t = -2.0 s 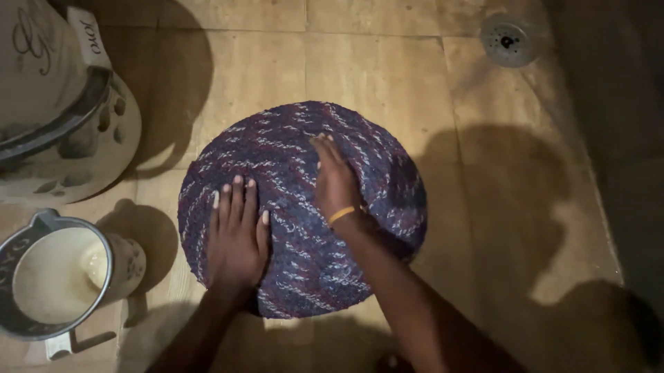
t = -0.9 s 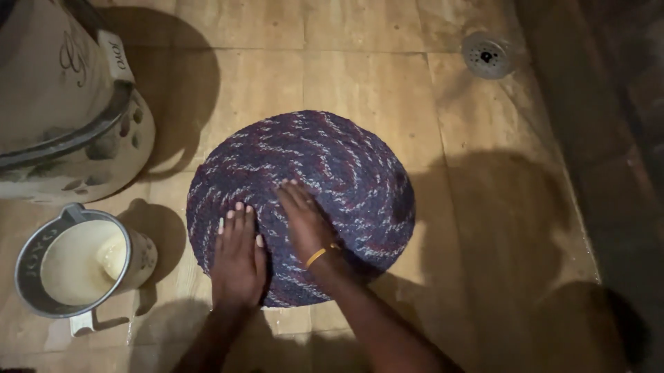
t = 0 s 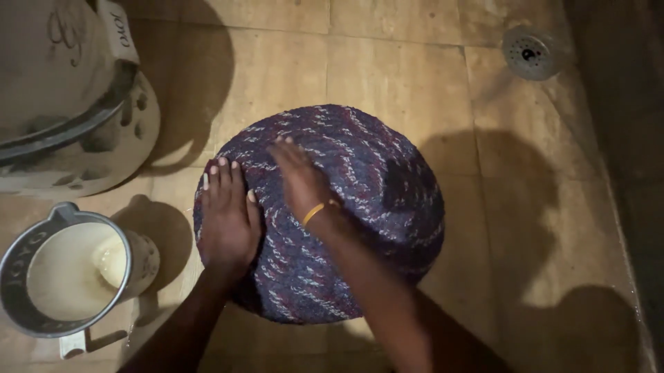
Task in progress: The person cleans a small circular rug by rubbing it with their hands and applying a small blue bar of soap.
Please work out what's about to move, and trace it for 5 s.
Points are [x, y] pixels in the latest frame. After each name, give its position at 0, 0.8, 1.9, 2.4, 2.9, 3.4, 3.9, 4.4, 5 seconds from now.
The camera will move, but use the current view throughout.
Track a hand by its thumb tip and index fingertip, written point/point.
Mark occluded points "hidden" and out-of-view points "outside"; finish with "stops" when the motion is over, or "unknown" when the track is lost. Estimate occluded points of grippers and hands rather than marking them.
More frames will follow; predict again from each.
left hand: [250, 197]/[234, 164] [263, 247]/[248, 212] [248, 246]/[224, 210] [250, 258]/[227, 224] [249, 187]/[236, 153] [238, 223]/[231, 186] [252, 231]/[232, 197] [265, 219]/[243, 185] [274, 221]/[243, 187]
right hand: [295, 171]/[273, 146] [321, 207]/[305, 181] [246, 222]/[224, 199] [290, 226]/[276, 195] [281, 188]/[262, 156] [258, 260]/[237, 229] [317, 265]/[309, 236] [311, 265]/[296, 241] [388, 250]/[382, 222]

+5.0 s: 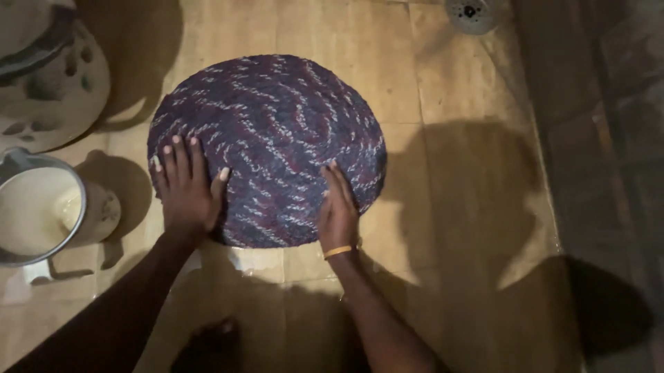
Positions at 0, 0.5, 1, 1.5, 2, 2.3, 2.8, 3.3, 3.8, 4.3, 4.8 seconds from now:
small blue oval bar of soap: hidden hidden hidden [336, 158] [286, 142] [278, 171] [331, 172] [317, 164] [281, 162] [297, 193] [342, 150]
left hand: [224, 172]/[191, 139] [224, 167]/[191, 135] [235, 173]/[214, 140] [233, 174]/[213, 140] [236, 158]/[217, 125] [232, 164]/[212, 129] [234, 170]/[212, 135] [231, 169]/[209, 134] [234, 165]/[210, 130] [229, 164]/[206, 131] [223, 164]/[189, 133]
right hand: [332, 194]/[326, 168] [301, 155]/[290, 130] [299, 194]/[291, 169] [331, 161]/[340, 133] [282, 158]/[273, 134] [275, 186]/[264, 164] [317, 164]/[329, 151] [311, 168]/[318, 142] [284, 170]/[277, 141] [297, 193]/[292, 168] [340, 151]/[340, 123]

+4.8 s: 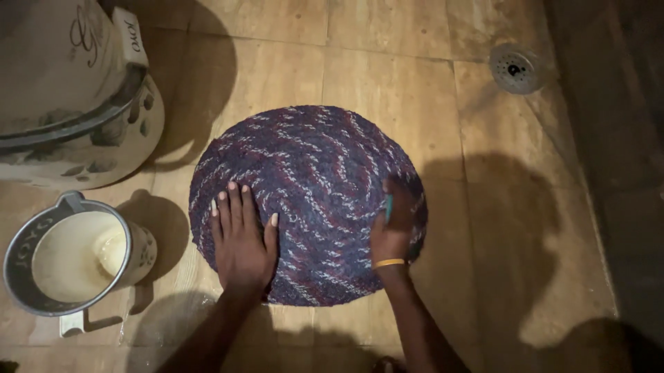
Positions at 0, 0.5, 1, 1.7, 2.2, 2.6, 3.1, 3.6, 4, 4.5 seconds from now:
small blue oval bar of soap: [389, 208] [314, 245] [392, 209] [289, 274] [381, 245] [402, 204] [326, 188] [295, 228] [296, 233] [300, 240]
left hand: [270, 218]/[240, 186] [271, 218]/[241, 186] [271, 213]/[242, 181] [271, 225]/[251, 189] [272, 242]/[255, 205] [278, 240]/[256, 203] [276, 207]/[262, 173] [272, 223]/[259, 187] stops
right hand: [386, 209]/[388, 181] [318, 250]/[307, 217] [387, 210]/[389, 182] [295, 278]/[280, 249] [377, 241]/[384, 213] [404, 183]/[396, 172] [326, 195]/[319, 166] [296, 233]/[285, 198] [298, 240]/[288, 204] [303, 247]/[293, 211]

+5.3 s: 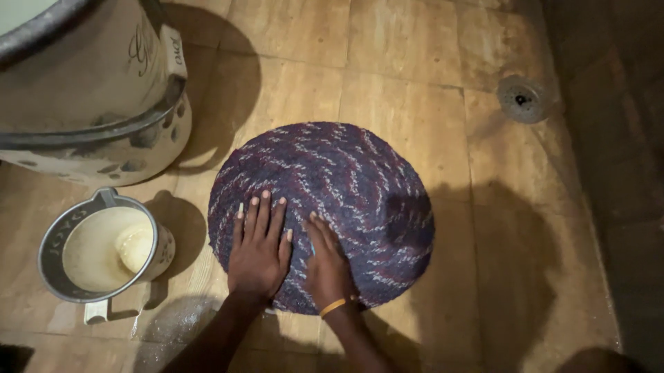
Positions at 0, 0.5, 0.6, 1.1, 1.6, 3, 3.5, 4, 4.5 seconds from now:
small blue oval bar of soap: [313, 249] [338, 223] [334, 226] [338, 226] [341, 226] [339, 226] [346, 229] [374, 207] [322, 247]
left hand: [287, 233]/[279, 199] [289, 237]/[281, 203] [288, 238]/[278, 204] [296, 239]/[288, 205] [294, 238]/[285, 203] [292, 234]/[284, 199] [291, 232]/[284, 199] [298, 199]/[283, 167] [299, 237]/[287, 202]
right hand: [319, 256]/[308, 223] [341, 231]/[331, 200] [340, 231]/[330, 201] [348, 233]/[336, 204] [343, 232]/[333, 204] [340, 229]/[332, 203] [348, 237]/[340, 205] [371, 211]/[371, 180] [325, 251]/[318, 216]

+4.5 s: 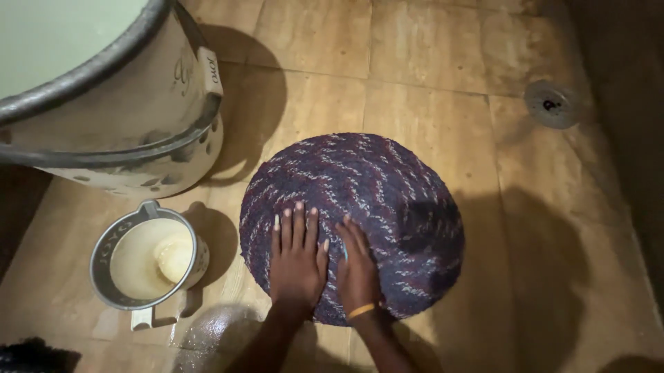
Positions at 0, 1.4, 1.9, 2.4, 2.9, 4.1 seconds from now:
small blue oval bar of soap: [345, 253] [382, 220] [385, 241] [384, 205] hidden [353, 240]
left hand: [323, 243]/[311, 209] [342, 229]/[335, 196] [340, 263]/[330, 226] [321, 215]/[307, 185] [290, 246]/[274, 215] [298, 208]/[285, 180]
right hand: [349, 258]/[341, 222] [378, 218]/[379, 189] [383, 241]/[385, 213] [379, 191]/[379, 180] [322, 245]/[307, 217] [352, 178]/[376, 147]

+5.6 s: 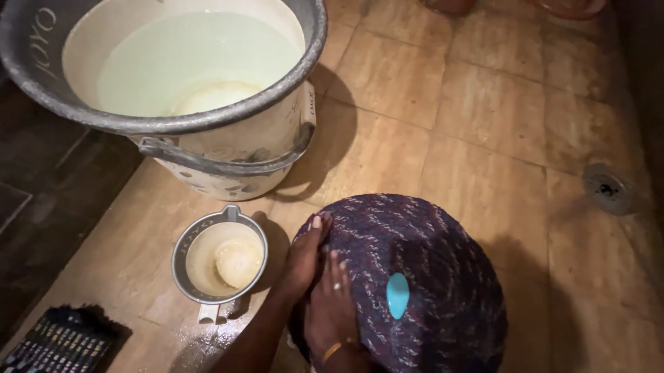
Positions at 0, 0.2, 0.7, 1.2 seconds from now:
left hand: [315, 220]/[328, 217] [344, 242]/[345, 224] [354, 305]/[341, 267] [354, 310]/[340, 271]
right hand: [311, 296]/[320, 258] [311, 322]/[316, 288] outside/[366, 340] [441, 358]/[448, 318]

